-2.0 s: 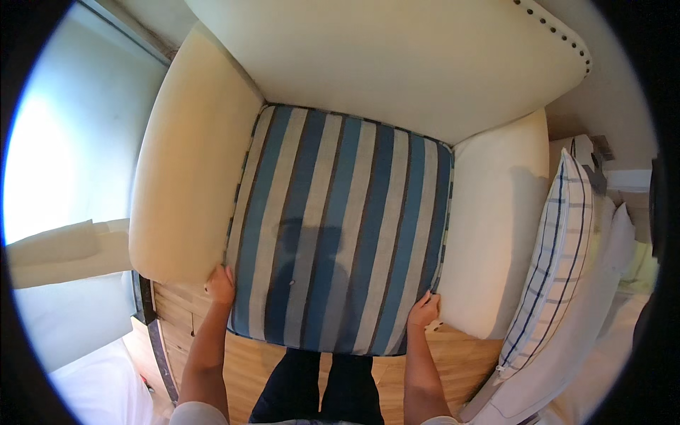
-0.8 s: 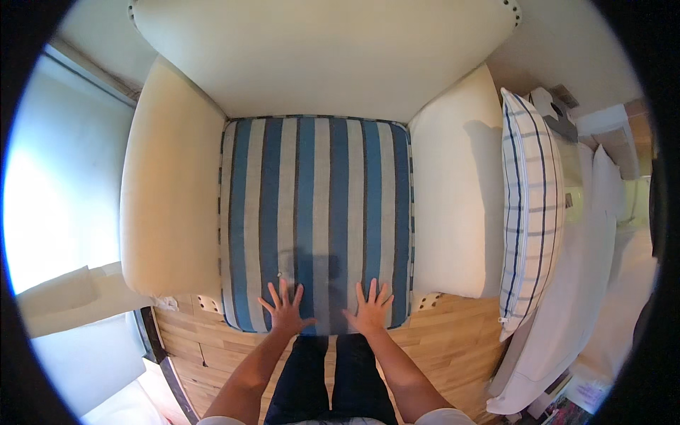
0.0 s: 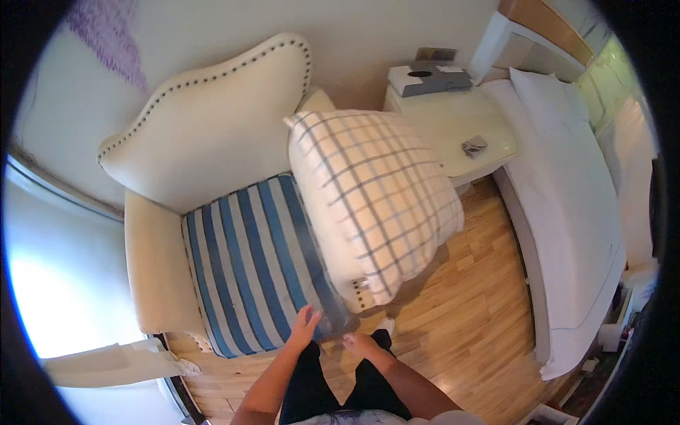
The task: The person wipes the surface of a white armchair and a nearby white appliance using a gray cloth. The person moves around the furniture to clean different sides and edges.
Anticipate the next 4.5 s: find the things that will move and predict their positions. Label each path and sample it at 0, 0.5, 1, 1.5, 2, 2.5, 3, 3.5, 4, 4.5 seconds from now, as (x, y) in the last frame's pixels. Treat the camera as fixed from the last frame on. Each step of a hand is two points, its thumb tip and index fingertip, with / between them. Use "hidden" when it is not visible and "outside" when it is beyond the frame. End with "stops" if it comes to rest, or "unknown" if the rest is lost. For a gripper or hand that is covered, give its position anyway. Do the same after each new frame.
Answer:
plaid throw pillow: (374, 200) (390, 192) (387, 189) (373, 192) (372, 195) (360, 165) (325, 206) (218, 178) (227, 174) (228, 180)
left hand: (319, 316)/(310, 305) (362, 199)/(312, 205) (357, 198)/(328, 208) (342, 211)/(318, 213) (338, 197)/(319, 199) (284, 206)/(277, 197) (243, 273)/(239, 265) (146, 236)/(144, 236) (240, 179)/(200, 176) (279, 208)/(251, 195)
right hand: (341, 342)/(344, 337) (443, 325)/(442, 323) (444, 281)/(447, 273) (444, 192)/(448, 193) (425, 173)/(427, 184) (449, 158)/(440, 160) (416, 149)/(412, 139) (306, 135)/(304, 127) (278, 163)/(283, 134) (313, 205)/(309, 180)

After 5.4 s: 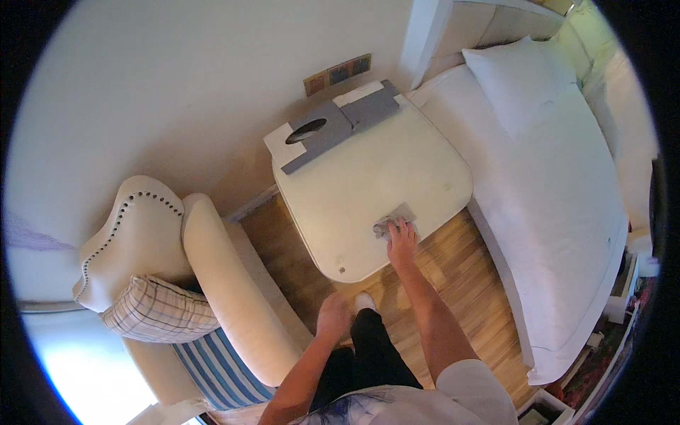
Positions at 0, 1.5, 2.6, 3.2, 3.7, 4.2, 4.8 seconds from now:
gray cloth: (394, 222) (334, 249) (331, 227) (373, 251) (325, 177) (348, 191) (354, 218)
left hand: (348, 309)/(345, 296) (334, 269)/(334, 257) (331, 248)/(327, 235) (373, 274)/(370, 260) (323, 189)/(319, 175) (345, 208)/(342, 192) (355, 238)/(353, 221)
right hand: (392, 241)/(393, 224) (356, 251)/(348, 241) (347, 224)/(338, 219) (385, 249)/(378, 245) (343, 177)/(336, 172) (363, 189)/(355, 182) (372, 217)/(364, 213)

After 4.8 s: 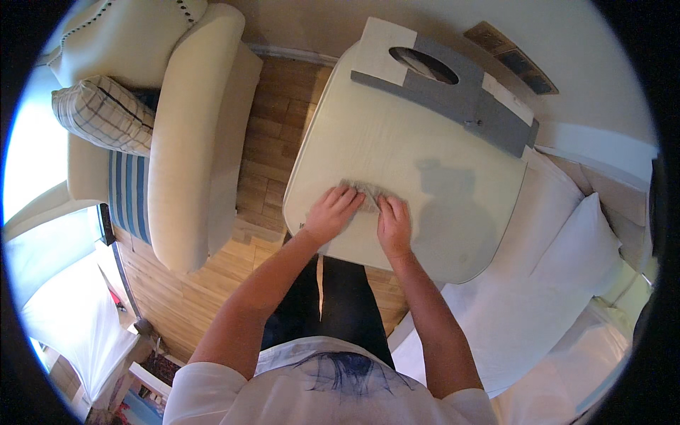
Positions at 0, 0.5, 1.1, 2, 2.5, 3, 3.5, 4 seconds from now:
gray cloth: (369, 197) (370, 131) (352, 112) (308, 224) (353, 244) (388, 251) (402, 133) (391, 186)
left hand: (348, 211)/(364, 196) (351, 141)/(364, 122) (333, 123)/(343, 105) (290, 234)/(300, 220) (337, 257)/(347, 244) (368, 263)/(382, 248) (387, 139)/(401, 124) (369, 199)/(385, 185)
right hand: (383, 210)/(382, 199) (383, 146)/(384, 130) (364, 128)/(364, 108) (320, 238)/(318, 227) (363, 255)/(363, 245) (397, 261)/(398, 249) (411, 153)/(413, 134) (402, 202)/(401, 185)

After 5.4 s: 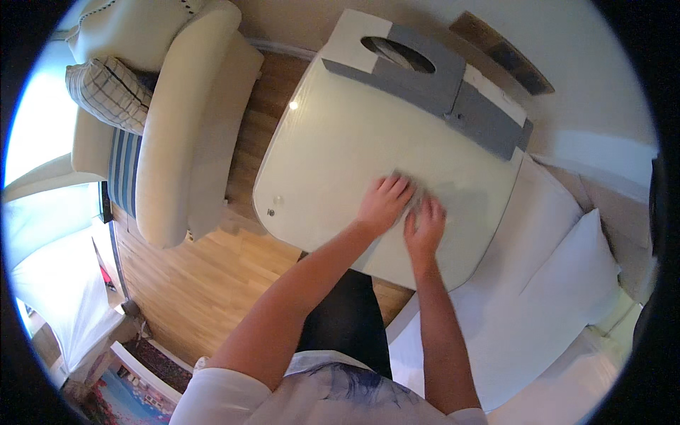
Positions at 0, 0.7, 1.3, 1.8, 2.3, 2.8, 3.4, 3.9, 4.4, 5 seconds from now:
gray cloth: (415, 194) (390, 107) (386, 117) (330, 233) (298, 197) (436, 262) (338, 228) (385, 223) (413, 193) (407, 140)
left hand: (402, 203)/(413, 187) (374, 118)/(381, 100) (367, 128)/(375, 111) (311, 249)/(320, 232) (300, 219)/(293, 204) (429, 282)/(429, 266) (346, 246)/(337, 234) (390, 241)/(383, 230) (420, 218)/(414, 203) (408, 165)/(401, 148)
right hand: (413, 213)/(424, 194) (398, 128)/(401, 108) (400, 135)/(397, 112) (345, 246)/(339, 231) (313, 196)/(301, 187) (447, 262)/(438, 255) (356, 227)/(341, 220) (399, 215)/(383, 212) (428, 185)/(411, 183) (423, 134)/(406, 128)

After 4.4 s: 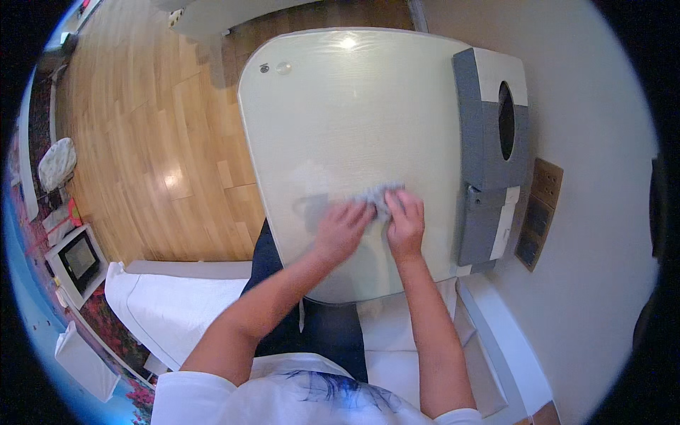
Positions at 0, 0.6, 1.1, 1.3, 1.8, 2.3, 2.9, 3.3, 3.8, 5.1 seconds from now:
gray cloth: (378, 199) (426, 164) (438, 137) (432, 185) (412, 256) (391, 269) (419, 271) (327, 275) (399, 243) (401, 192)
left hand: (358, 221)/(371, 206) (403, 179)/(416, 162) (418, 158)/(431, 142) (412, 198)/(426, 185) (393, 265)/(407, 255) (375, 274)/(391, 265) (400, 276)/(416, 269) (310, 283)/(324, 276) (378, 251)/(394, 242) (380, 193)/(397, 182)
right hand: (395, 208)/(389, 191) (438, 176)/(436, 157) (446, 156)/(447, 138) (440, 202)/(442, 187) (417, 271)/(421, 257) (386, 283)/(392, 273) (407, 280)/(419, 270) (329, 291)/(335, 280) (390, 258)/(405, 243) (394, 214)/(408, 199)

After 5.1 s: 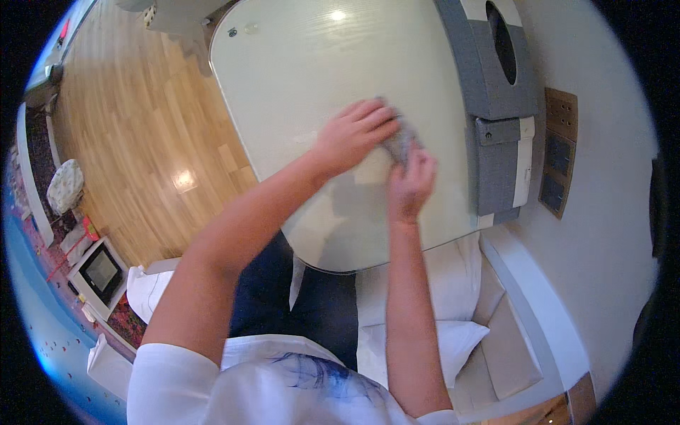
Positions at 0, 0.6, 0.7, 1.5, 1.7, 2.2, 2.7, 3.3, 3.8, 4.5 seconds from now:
gray cloth: (401, 137) (294, 141) (305, 139) (322, 171) (310, 222) (299, 156) (290, 220) (304, 241) (286, 188) (274, 140)
left hand: (376, 140)/(393, 125) (284, 150)/(296, 133) (291, 147)/(303, 131) (306, 185)/(316, 168) (296, 233)/(304, 217) (285, 173)/(288, 154) (295, 227)/(287, 210) (315, 243)/(307, 229) (301, 196)/(293, 182) (291, 151)/(284, 138)
right hand: (398, 164)/(410, 144) (313, 173)/(316, 151) (318, 172)/(322, 149) (332, 199)/(332, 181) (324, 239)/(318, 220) (320, 173)/(310, 152) (297, 226)/(281, 212) (300, 256)/(296, 246) (277, 205)/(279, 200) (264, 155)/(269, 150)

